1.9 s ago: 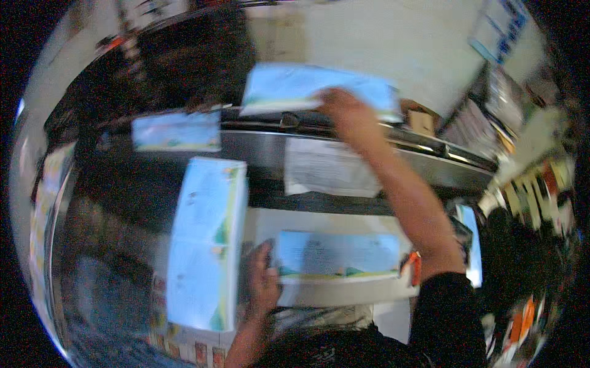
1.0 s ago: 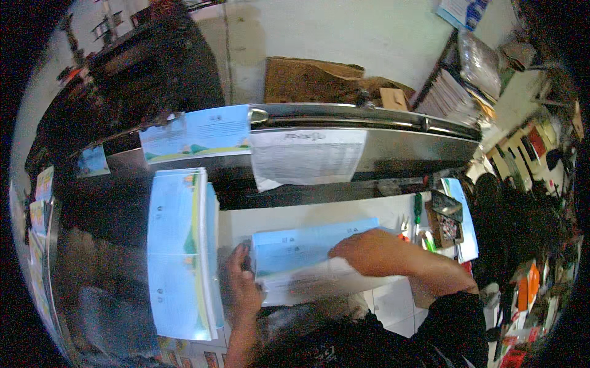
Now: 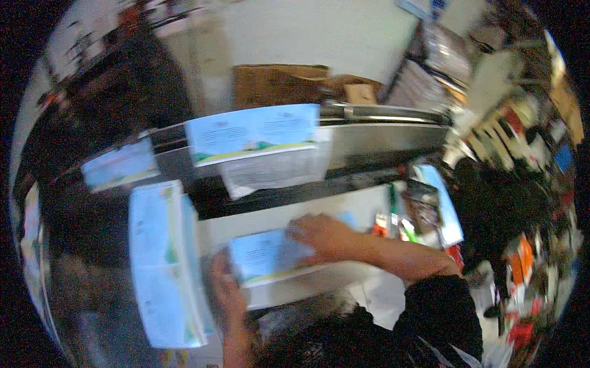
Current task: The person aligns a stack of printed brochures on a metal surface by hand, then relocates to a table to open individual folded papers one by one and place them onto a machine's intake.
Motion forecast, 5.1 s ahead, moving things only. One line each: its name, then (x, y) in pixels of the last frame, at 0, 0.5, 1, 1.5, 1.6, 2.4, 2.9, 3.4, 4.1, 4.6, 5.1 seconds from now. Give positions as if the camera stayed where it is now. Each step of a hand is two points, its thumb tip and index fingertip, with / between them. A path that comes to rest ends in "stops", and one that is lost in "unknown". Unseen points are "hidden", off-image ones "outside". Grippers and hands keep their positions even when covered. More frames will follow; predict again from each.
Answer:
folded blue brochure: (290, 248) (297, 256) (233, 106) (281, 184) (281, 184) (281, 184) hidden hidden hidden hidden hidden
folded blue brochure: hidden hidden (294, 251) (283, 250) (293, 247) (204, 53) (112, 173) (112, 173) (112, 173) (112, 173) hidden
folded blue brochure: hidden hidden hidden hidden hidden (290, 249) (297, 262) (277, 267) (112, 166) stops
folded blue brochure: hidden hidden hidden hidden hidden hidden hidden hidden (298, 259) (276, 280) (203, 109)
left hand: (228, 275)/(222, 255) (221, 271)/(214, 254) (229, 276)/(219, 258) (227, 263)/(221, 249) (230, 261)/(223, 247) (238, 266)/(224, 251) (261, 262)/(240, 248) (266, 264)/(242, 250) (263, 268)/(243, 251) (261, 269)/(240, 250) (256, 268)/(235, 250)
right hand: (304, 258)/(290, 229) (319, 249)/(304, 242) (249, 112)/(232, 98) (319, 261)/(299, 232) (329, 275)/(308, 246) (278, 61)/(257, 48) (338, 238)/(319, 208) (353, 188)/(344, 178) (318, 188)/(313, 175) (350, 241)/(342, 231) (298, 92)/(285, 81)

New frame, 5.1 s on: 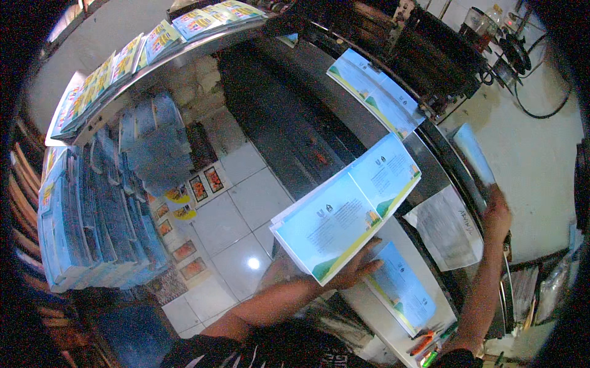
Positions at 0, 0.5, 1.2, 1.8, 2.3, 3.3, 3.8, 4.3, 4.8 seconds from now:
folded blue brochure: (475, 161) (373, 92) (373, 92) (373, 92) (373, 92) hidden hidden hidden hidden
folded blue brochure: (403, 287) (395, 286) (491, 170) (464, 204) (464, 204) (464, 204) (464, 204) hidden hidden
folded blue brochure: hidden hidden (400, 286) (400, 286) (398, 284) (377, 96) stops
folded blue brochure: hidden hidden hidden hidden hidden (399, 281) (407, 280) (472, 177) (388, 76)
right hand: (490, 200)/(492, 186) (404, 305)/(418, 278) (511, 203)/(512, 192) (439, 274)/(445, 259) (414, 308)/(418, 292) (409, 284)/(423, 262) (437, 288)/(436, 283) (472, 201)/(472, 189) (391, 308)/(404, 284)

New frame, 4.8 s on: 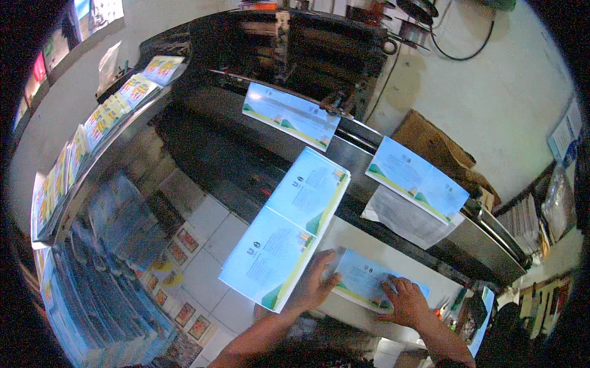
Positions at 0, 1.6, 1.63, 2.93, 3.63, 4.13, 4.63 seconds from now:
folded blue brochure: (380, 283) (417, 169) (417, 169) (417, 169) (417, 169) (417, 169) hidden
folded blue brochure: hidden (381, 285) (380, 286) (451, 196) (316, 120) stops
folded blue brochure: hidden hidden hidden (383, 287) (368, 311) (404, 274) (418, 155)
left hand: (335, 275)/(332, 254) (331, 273)/(328, 252) (331, 273)/(328, 251) (350, 286)/(345, 262) (329, 273)/(323, 250) (333, 279)/(330, 254) (342, 282)/(337, 259)
right hand: (381, 309)/(386, 282) (382, 313)/(386, 290) (385, 312)/(387, 291) (470, 197)/(465, 180) (356, 345)/(363, 319) (432, 268)/(430, 263) (422, 176)/(417, 162)

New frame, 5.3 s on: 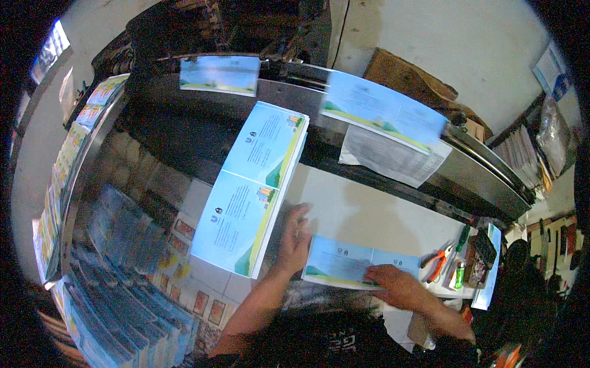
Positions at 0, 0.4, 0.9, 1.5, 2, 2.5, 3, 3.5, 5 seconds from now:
stack of blue brochures: (250, 187) (250, 187) (250, 187) (250, 187) (250, 187) (264, 181) (376, 229) (370, 242) (359, 249)
folded blue brochure: (360, 264) (375, 221) (380, 108) (393, 118) stops
left hand: (309, 226)/(307, 208) (311, 226)/(307, 206) (325, 264)/(321, 237) (295, 313)/(288, 287) (176, 273)/(169, 256) (238, 239)/(235, 235) (321, 272)/(261, 239) (326, 261)/(302, 216) (331, 229)/(306, 199)
right hand: (368, 298)/(366, 273) (417, 197)/(416, 192) (388, 135)/(383, 123) (417, 257)/(422, 242) (339, 159)/(344, 139) (287, 116)/(295, 105) (444, 198)/(440, 182) (415, 261)/(429, 236) (363, 273)/(375, 236)

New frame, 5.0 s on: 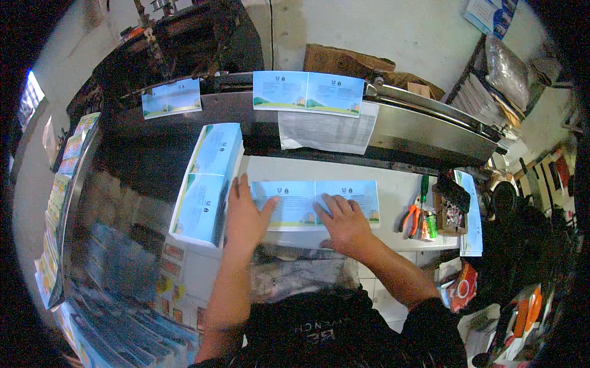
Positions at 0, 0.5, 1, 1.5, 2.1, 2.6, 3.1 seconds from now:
folded blue brochure: (314, 202) (314, 186) (305, 194) (299, 199) (291, 27) (300, 93) (300, 93)
left hand: (276, 202)/(247, 180) (327, 251)/(316, 224) (286, 332)/(298, 330) (249, 325)/(272, 322) (236, 325)/(262, 317) (263, 262)/(259, 242) (282, 232)/(259, 204)
right hand: (323, 241)/(321, 200) (325, 153)/(321, 143) (324, 166)/(325, 158) (331, 175)/(327, 165) (347, 40)/(333, 24) (322, 227)/(318, 191) (351, 177)/(351, 173)

